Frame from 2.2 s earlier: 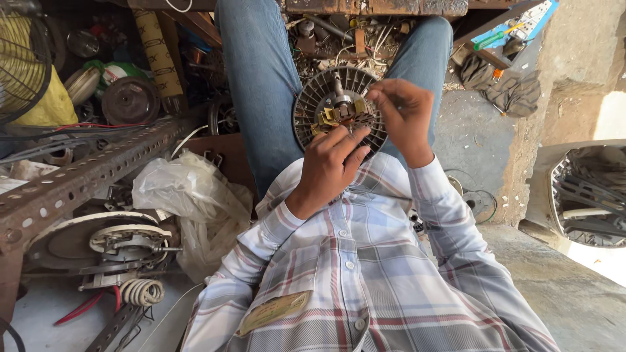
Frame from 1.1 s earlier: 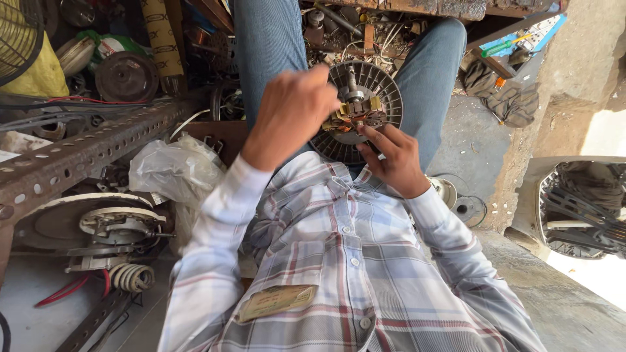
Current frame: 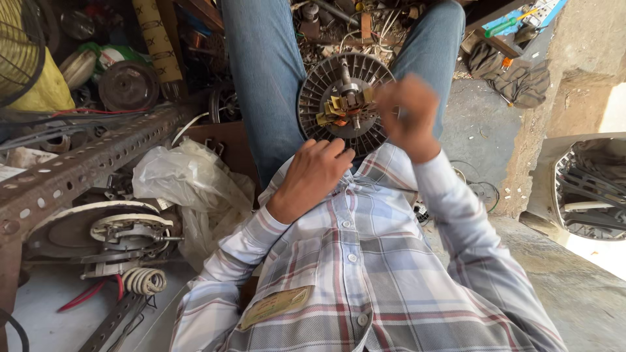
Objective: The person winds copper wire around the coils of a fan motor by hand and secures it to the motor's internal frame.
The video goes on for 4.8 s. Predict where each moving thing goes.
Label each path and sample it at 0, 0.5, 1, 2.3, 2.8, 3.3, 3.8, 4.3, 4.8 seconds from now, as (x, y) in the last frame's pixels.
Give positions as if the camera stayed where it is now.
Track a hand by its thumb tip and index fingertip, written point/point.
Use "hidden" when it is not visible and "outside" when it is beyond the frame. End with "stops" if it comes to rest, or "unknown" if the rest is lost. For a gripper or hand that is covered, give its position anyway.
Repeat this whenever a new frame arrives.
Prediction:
thin copper wire: (360, 132) (338, 79) (365, 71) (364, 68) (354, 138) (344, 67) (366, 79) (344, 137) (357, 57)
left hand: (351, 165)/(349, 157) (336, 69)/(323, 67) (360, 79)/(349, 87) (362, 52)/(349, 60) (344, 164)/(345, 159) (345, 59)/(330, 59) (364, 101)/(354, 112) (336, 149)/(329, 150) (363, 32)/(350, 34)
right hand: (381, 97)/(381, 103) (355, 146)/(357, 123) (362, 77)/(357, 75) (356, 75)/(350, 71) (368, 119)/(369, 118) (361, 120)/(370, 115) (364, 78)/(360, 76) (361, 146)/(360, 130) (355, 77)/(359, 74)

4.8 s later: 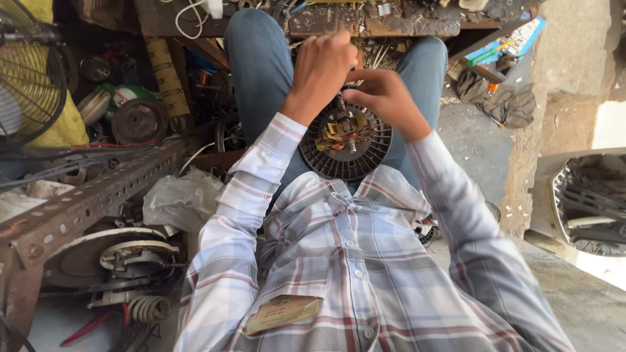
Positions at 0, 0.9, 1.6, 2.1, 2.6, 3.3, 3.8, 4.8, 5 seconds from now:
fan motor stator with round ribbed housing: (346, 132) (346, 132) (343, 118) stops
thin copper wire: (350, 80) (362, 123) (361, 126) (360, 128) (358, 113) (355, 109) (358, 109) (355, 116) (352, 151)
left hand: (354, 59)/(343, 61) (363, 154)/(354, 154) (366, 145)/(358, 142) (364, 153)/(357, 150) (364, 163)/(357, 160) (365, 166)/(359, 162) (377, 181)/(382, 159) (344, 184)/(340, 187) (344, 192)/(336, 195)
right hand: (350, 98)/(353, 95) (372, 98)/(366, 91) (373, 117)/(357, 90) (365, 108)/(359, 90) (364, 88)/(353, 92) (355, 95)/(352, 85) (358, 91)/(367, 79) (353, 95)/(366, 90) (361, 109)/(371, 122)

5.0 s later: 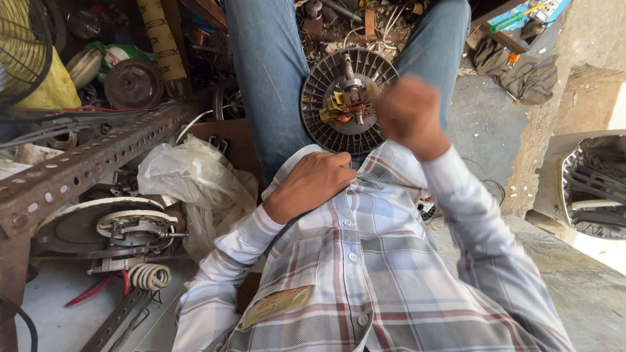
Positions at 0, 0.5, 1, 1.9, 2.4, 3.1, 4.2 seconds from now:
fan motor stator with round ribbed housing: (351, 101) (352, 104) (352, 103) (353, 100) (361, 104) (356, 107) (363, 114)
thin copper wire: (362, 137) (343, 87) (357, 51) (359, 142) (355, 70) (367, 114) (380, 71)
left hand: (350, 180)/(342, 182) (343, 80)/(326, 76) (355, 42)/(337, 39) (349, 175)/(350, 175) (352, 56)/(343, 61) (364, 147)/(360, 148) (377, 59)/(367, 73)
right hand: (373, 91)/(384, 105) (359, 143)/(361, 115) (379, 65)/(392, 76) (369, 117)/(363, 112) (380, 125)/(386, 122) (373, 92)/(368, 90) (370, 81)/(361, 72)

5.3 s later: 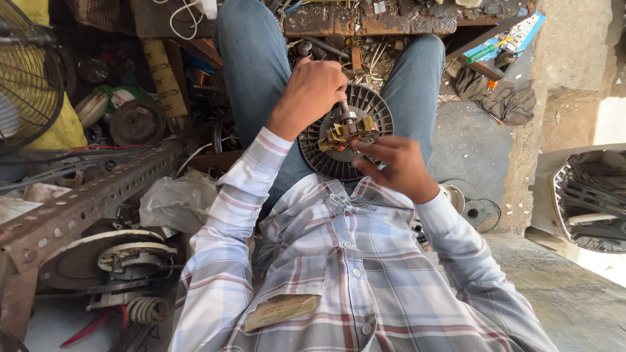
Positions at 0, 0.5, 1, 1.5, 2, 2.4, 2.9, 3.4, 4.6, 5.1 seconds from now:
fan motor stator with round ribbed housing: (347, 131) (364, 141) (350, 130) (343, 134) (344, 131) (344, 131) (358, 128) (352, 131) (347, 129) (347, 130)
thin copper wire: (343, 106) (369, 108) (347, 158) (339, 120) (359, 88) (359, 126) (357, 161) (349, 86) (340, 113) (353, 83)
left hand: (346, 94)/(338, 92) (375, 126)/(357, 127) (345, 180)/(337, 176) (338, 114)/(330, 110) (362, 76)/(350, 74) (357, 153)/(349, 159) (354, 171)/(344, 175) (349, 76)/(339, 74) (340, 103)/(329, 105) (347, 74)/(335, 74)
right hand: (360, 157)/(367, 145) (364, 108)/(361, 105) (363, 161)/(358, 145) (354, 168)/(350, 146) (364, 105)/(363, 104) (361, 114)/(359, 111) (373, 161)/(367, 146) (377, 114)/(383, 116) (355, 160)/(353, 139) (367, 94)/(375, 101)

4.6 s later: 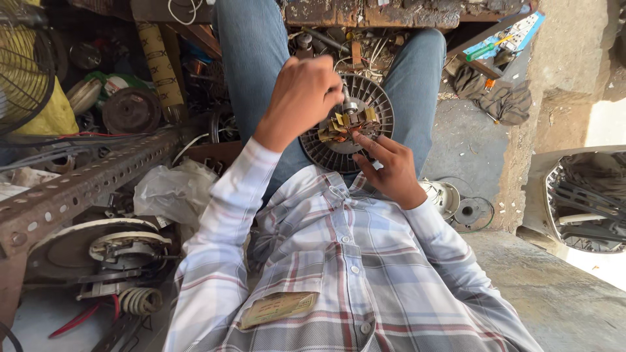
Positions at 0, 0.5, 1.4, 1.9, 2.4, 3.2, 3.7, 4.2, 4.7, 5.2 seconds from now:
thin copper wire: (342, 106) (356, 75) (345, 149) (343, 85) (364, 83) (359, 130) (345, 113) (355, 76) (365, 127) (337, 120)
left hand: (343, 95)/(331, 97) (350, 66)/(338, 65) (341, 158)/(332, 164) (344, 68)/(330, 71) (355, 58)/(349, 65) (349, 165)/(345, 170) (344, 104)/(331, 107) (356, 64)/(347, 59) (356, 163)/(351, 172) (334, 110)/(324, 114)
right hand: (356, 155)/(355, 133) (370, 87)/(377, 94) (362, 151)/(358, 140) (373, 117)/(385, 116) (364, 89)/(358, 78) (370, 99)/(367, 94) (351, 162)/(352, 137) (359, 88)/(359, 87) (370, 101)/(368, 97) (353, 157)/(349, 134)

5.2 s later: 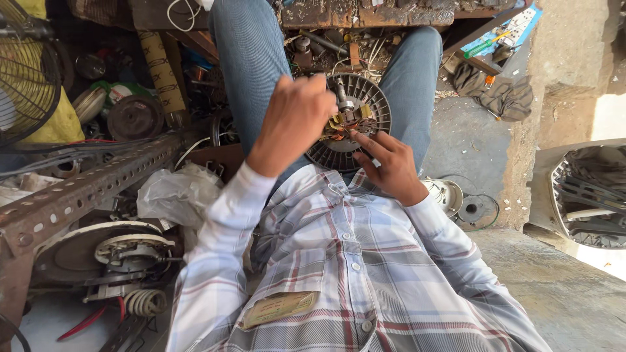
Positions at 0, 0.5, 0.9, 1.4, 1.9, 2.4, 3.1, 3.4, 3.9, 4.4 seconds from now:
thin copper wire: (338, 117) (354, 84) (364, 116) (338, 117) (359, 73) (329, 108) (311, 95) (321, 124) (321, 132) (328, 119)
left hand: (335, 108)/(325, 112) (357, 54)/(351, 60) (360, 144)/(359, 149) (337, 110)/(324, 115) (357, 74)/(345, 73) (327, 107)/(312, 104) (305, 83)/(293, 85) (315, 124)/(303, 124) (317, 131)/(305, 129) (326, 118)/(308, 117)
right hand: (355, 155)/(351, 131) (352, 90)/(347, 83) (370, 100)/(364, 98) (350, 154)/(351, 131) (379, 74)/(390, 86) (368, 128)/(373, 127) (336, 116)/(344, 106) (374, 107)/(374, 105) (340, 116)/(334, 109) (360, 141)/(359, 132)

